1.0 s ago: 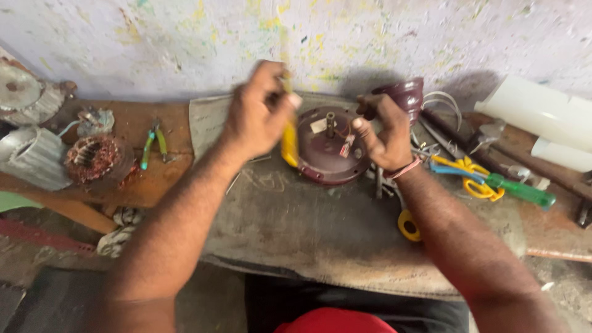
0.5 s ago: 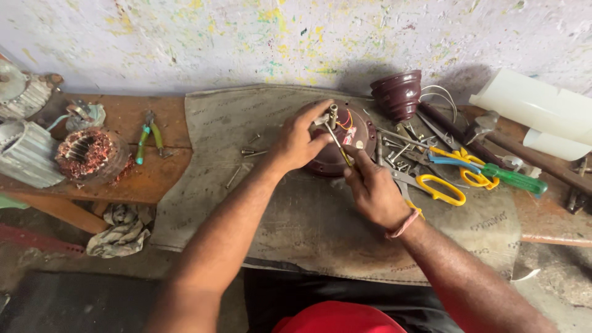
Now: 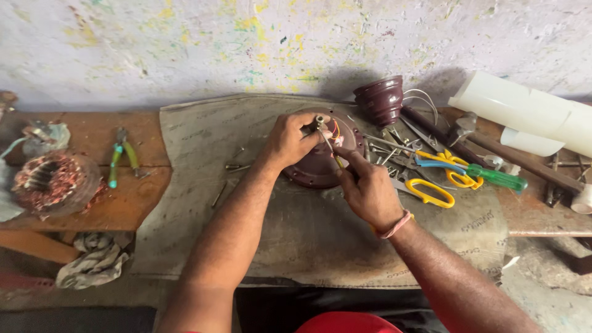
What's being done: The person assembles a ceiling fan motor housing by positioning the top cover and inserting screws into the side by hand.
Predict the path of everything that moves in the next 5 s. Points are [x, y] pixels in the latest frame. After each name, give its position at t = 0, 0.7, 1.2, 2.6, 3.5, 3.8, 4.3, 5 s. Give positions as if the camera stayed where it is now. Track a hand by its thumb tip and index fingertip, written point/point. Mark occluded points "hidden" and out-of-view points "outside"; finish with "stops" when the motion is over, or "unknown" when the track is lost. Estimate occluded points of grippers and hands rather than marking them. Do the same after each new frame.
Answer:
yellow-handled screwdriver: [342, 166] [340, 173] [338, 177] [343, 174] [342, 179] hidden hidden hidden
left hand: [328, 131]/[326, 117] [328, 132]/[328, 117] [328, 129]/[326, 115] [330, 131]/[327, 117] [328, 132]/[325, 117] [324, 138]/[324, 110] [312, 128]/[317, 113] [317, 129]/[318, 113]
right hand: [340, 173]/[337, 149] [337, 170]/[333, 148] [331, 171]/[331, 150] [337, 171]/[336, 150] [335, 160]/[332, 155] [385, 160]/[381, 137] [334, 136]/[334, 126] [328, 132]/[325, 126]

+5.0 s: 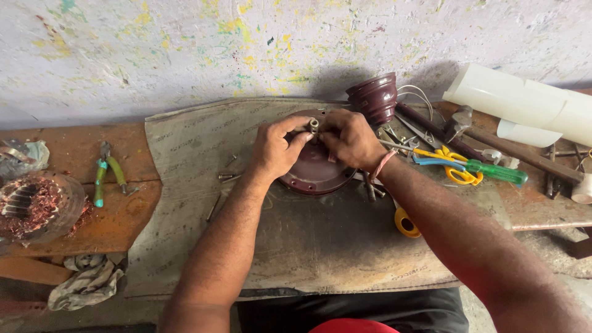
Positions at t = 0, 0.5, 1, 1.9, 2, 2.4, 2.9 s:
right hand: [323, 136]/[320, 130] [323, 136]/[326, 137] [322, 139]/[317, 135] [332, 152]/[316, 132] [331, 156]/[316, 133] [326, 162]/[321, 130] [379, 168]/[388, 170]

